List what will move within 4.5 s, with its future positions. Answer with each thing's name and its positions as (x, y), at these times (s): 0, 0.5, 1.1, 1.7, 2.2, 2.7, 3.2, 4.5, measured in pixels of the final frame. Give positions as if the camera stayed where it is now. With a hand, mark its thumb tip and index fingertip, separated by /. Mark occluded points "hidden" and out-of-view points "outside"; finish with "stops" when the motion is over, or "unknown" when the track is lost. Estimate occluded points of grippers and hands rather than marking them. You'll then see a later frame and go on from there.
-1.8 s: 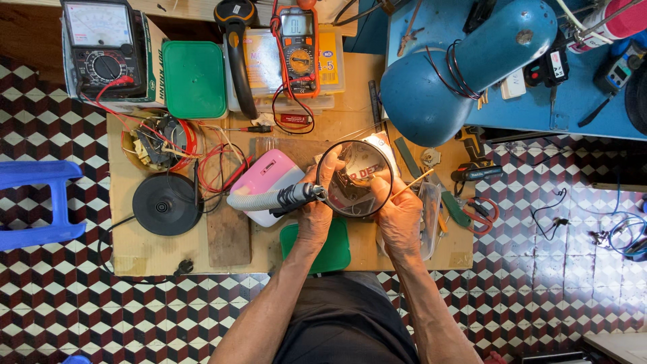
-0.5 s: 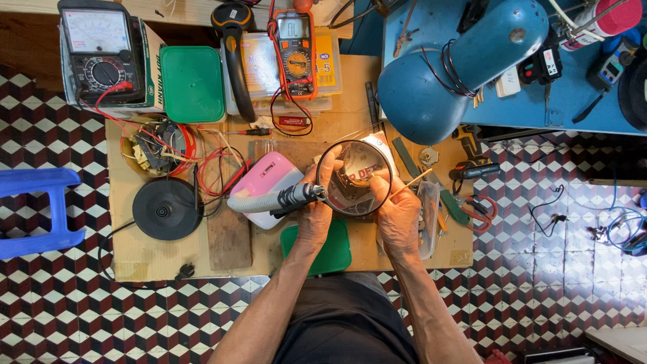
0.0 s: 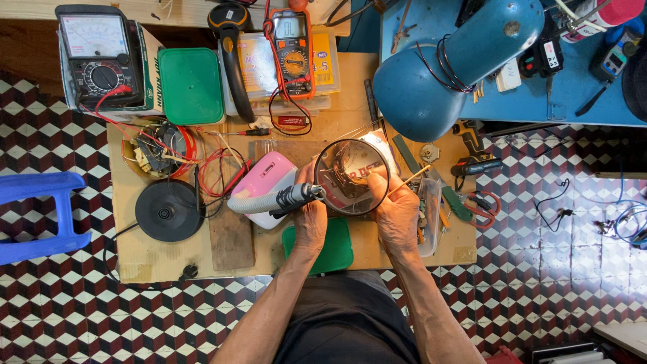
thin wooden stick: (406, 181) (402, 185) (403, 181) (388, 204) (384, 210) (386, 204) (389, 197) hidden
left hand: (322, 185)/(317, 163) (318, 195)/(321, 180) (328, 192)/(328, 170) (326, 188)/(330, 178) (320, 186)/(329, 180) (325, 187)/(330, 182) (326, 185)/(329, 179) (318, 183)/(324, 173)
right hand: (374, 177)/(366, 175) (370, 178)/(359, 178) (368, 179)/(362, 172) (360, 200)/(354, 204) (355, 208)/(352, 204) (370, 208)/(359, 207) (348, 199)/(349, 191) (334, 193)/(333, 189)

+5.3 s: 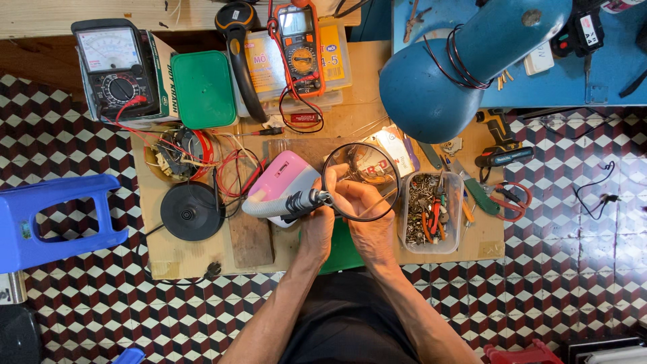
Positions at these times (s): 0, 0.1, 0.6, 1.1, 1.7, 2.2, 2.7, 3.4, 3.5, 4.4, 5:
small metal electrical component: (350, 170) (349, 170) (349, 169) (349, 167) (347, 168) (354, 161) stops
left hand: (329, 179)/(344, 172) (334, 181)/(345, 174) (330, 186)/(340, 182) (352, 194)/(355, 193) (332, 194)/(336, 186) (331, 193)/(329, 177) (337, 180)/(335, 158) (350, 178)/(349, 165) (352, 178)/(350, 165) (335, 174)/(342, 171) (351, 176)/(345, 162)
right hand: (336, 199)/(339, 187) (346, 200)/(349, 188) (360, 193)/(362, 171) (354, 179)/(362, 164) (342, 185)/(352, 160) (365, 175)/(362, 169) (377, 177)/(371, 168) (381, 175)/(371, 174) stops

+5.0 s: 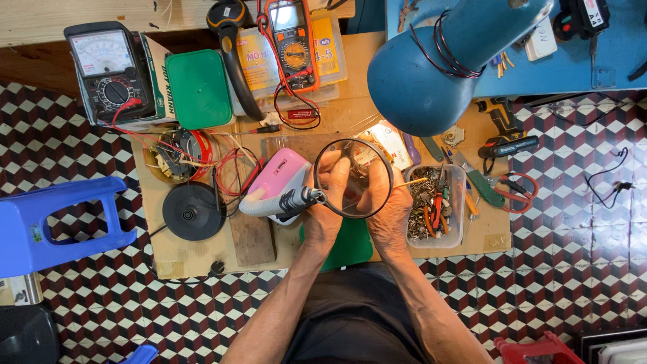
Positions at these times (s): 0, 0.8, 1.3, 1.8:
left hand: (345, 172)/(338, 159) (338, 179)/(334, 159) (334, 186)/(333, 163) (338, 175)/(334, 167)

